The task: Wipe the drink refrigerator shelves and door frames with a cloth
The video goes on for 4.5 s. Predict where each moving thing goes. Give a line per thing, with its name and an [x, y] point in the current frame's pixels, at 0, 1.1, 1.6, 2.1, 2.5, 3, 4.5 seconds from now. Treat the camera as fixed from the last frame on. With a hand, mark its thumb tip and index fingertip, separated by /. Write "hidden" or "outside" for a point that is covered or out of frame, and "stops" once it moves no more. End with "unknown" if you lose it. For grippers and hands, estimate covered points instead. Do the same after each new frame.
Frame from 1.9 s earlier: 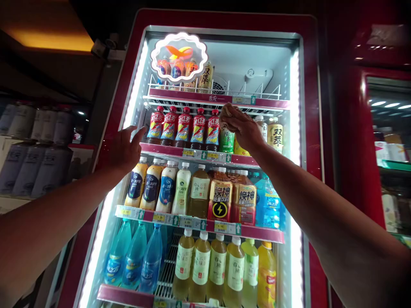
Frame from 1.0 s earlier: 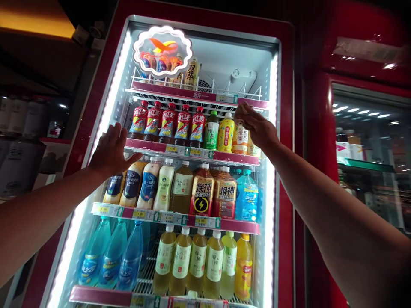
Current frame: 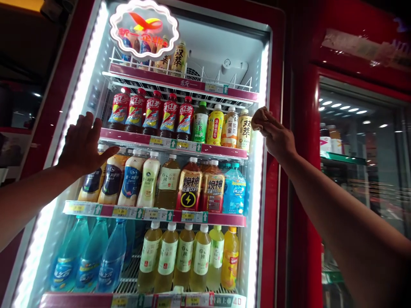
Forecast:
brown cleaning cloth: [259, 120] [258, 127] [245, 126] [234, 120] [213, 123] [193, 114] [122, 115]
left hand: [121, 152]/[102, 114] [120, 155]/[107, 116] [117, 152]/[105, 118] [112, 145]/[102, 123] [113, 146]/[102, 124] [113, 147]/[104, 123] [105, 146]/[103, 125]
right hand: [260, 130]/[251, 123] [261, 137]/[251, 130] [248, 136]/[238, 129] [236, 131]/[228, 124] [220, 130]/[210, 123] [197, 125]/[184, 116] [118, 124]/[115, 113]

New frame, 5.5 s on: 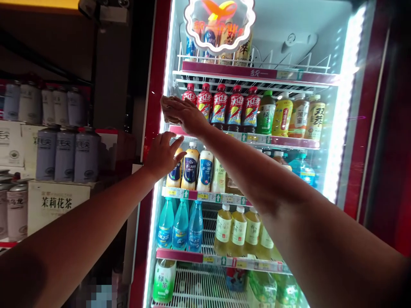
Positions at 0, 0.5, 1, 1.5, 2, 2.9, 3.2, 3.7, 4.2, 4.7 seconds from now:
brown cleaning cloth: [170, 109] [178, 117] [202, 130] [233, 131] [252, 132] [285, 136] [311, 134] [323, 139] [348, 137] [336, 154]
left hand: [185, 152]/[183, 138] [181, 154]/[172, 132] [188, 156]/[183, 131] [201, 148]/[189, 125] [211, 148]/[200, 124] [228, 155]/[223, 133] [225, 154]/[222, 133] [226, 155]/[224, 133] [231, 154]/[223, 133] [236, 160]/[218, 139]
right hand: [170, 117]/[159, 113] [177, 127]/[168, 118] [205, 140]/[194, 133] [234, 141]/[224, 133] [256, 143]/[243, 136] [290, 147]/[278, 140] [310, 146]/[302, 135] [326, 149]/[318, 137] [344, 149]/[338, 136] [338, 163]/[331, 153]

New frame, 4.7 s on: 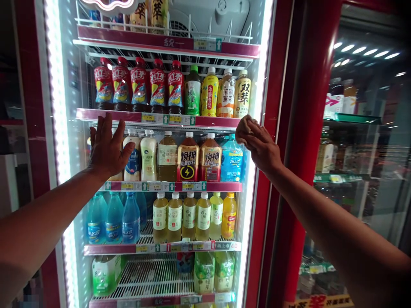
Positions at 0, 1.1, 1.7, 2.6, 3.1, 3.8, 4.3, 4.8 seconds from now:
brown cleaning cloth: [243, 130] [222, 140] [215, 129] [189, 139] [178, 127] [151, 127] [132, 138] [125, 128]
left hand: [135, 142]/[123, 121] [138, 153]/[126, 130] [135, 154]/[129, 130] unknown
right hand: [247, 139]/[238, 129] [231, 147]/[216, 142] [222, 142]/[208, 135] [196, 147]/[180, 140] [182, 141]/[168, 132] [158, 139]/[141, 130] [141, 144]/[125, 139] [130, 141]/[116, 134]

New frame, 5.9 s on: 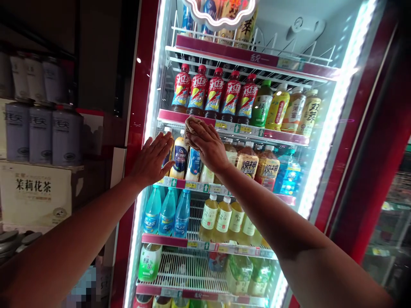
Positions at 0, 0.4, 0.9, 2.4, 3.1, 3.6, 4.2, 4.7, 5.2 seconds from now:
brown cleaning cloth: [191, 132] [182, 127] [164, 134] [168, 137] [185, 147] [193, 153] [214, 157] [235, 155] [249, 158]
left hand: [174, 162]/[175, 138] [171, 158]/[170, 135] [157, 153]/[157, 129] [169, 177]/[147, 148] [163, 176]/[158, 152] [163, 176]/[159, 152] [163, 175]/[158, 153] [166, 177]/[157, 153] [167, 177]/[156, 154]
right hand: [190, 144]/[181, 135] [180, 140]/[173, 132] [164, 144]/[157, 135] [168, 152]/[160, 145] [186, 159]/[179, 152] [197, 164]/[187, 159] [219, 167]/[208, 161] [238, 167]/[227, 160] [252, 168]/[243, 161]

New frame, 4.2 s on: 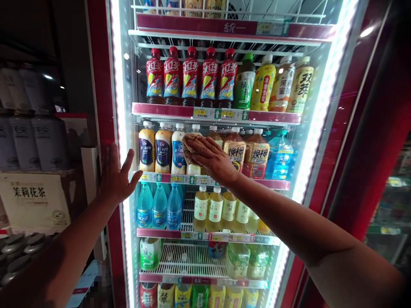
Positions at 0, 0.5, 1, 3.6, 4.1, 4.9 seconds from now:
brown cleaning cloth: [190, 147] [212, 143] [227, 144] [307, 157] [307, 159] [293, 158]
right hand: [197, 157]/[185, 152] [217, 155]/[203, 149] [233, 155]/[220, 148] [308, 165]/[306, 155] [305, 169]/[308, 162] [293, 171]/[290, 162]

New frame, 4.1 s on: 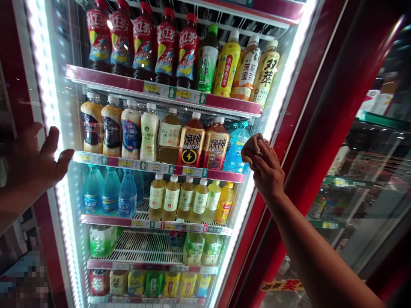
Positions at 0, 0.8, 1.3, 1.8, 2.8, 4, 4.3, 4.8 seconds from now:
brown cleaning cloth: [251, 150] [239, 147] [226, 147] [213, 148] [191, 144] [156, 139] [143, 138] [133, 124]
right hand: [252, 161]/[248, 151] [240, 162]/[233, 151] [229, 158]/[220, 146] [216, 158]/[206, 148] [194, 154]/[184, 145] [165, 146]/[146, 139] [152, 145]/[135, 137] [138, 142]/[120, 134]

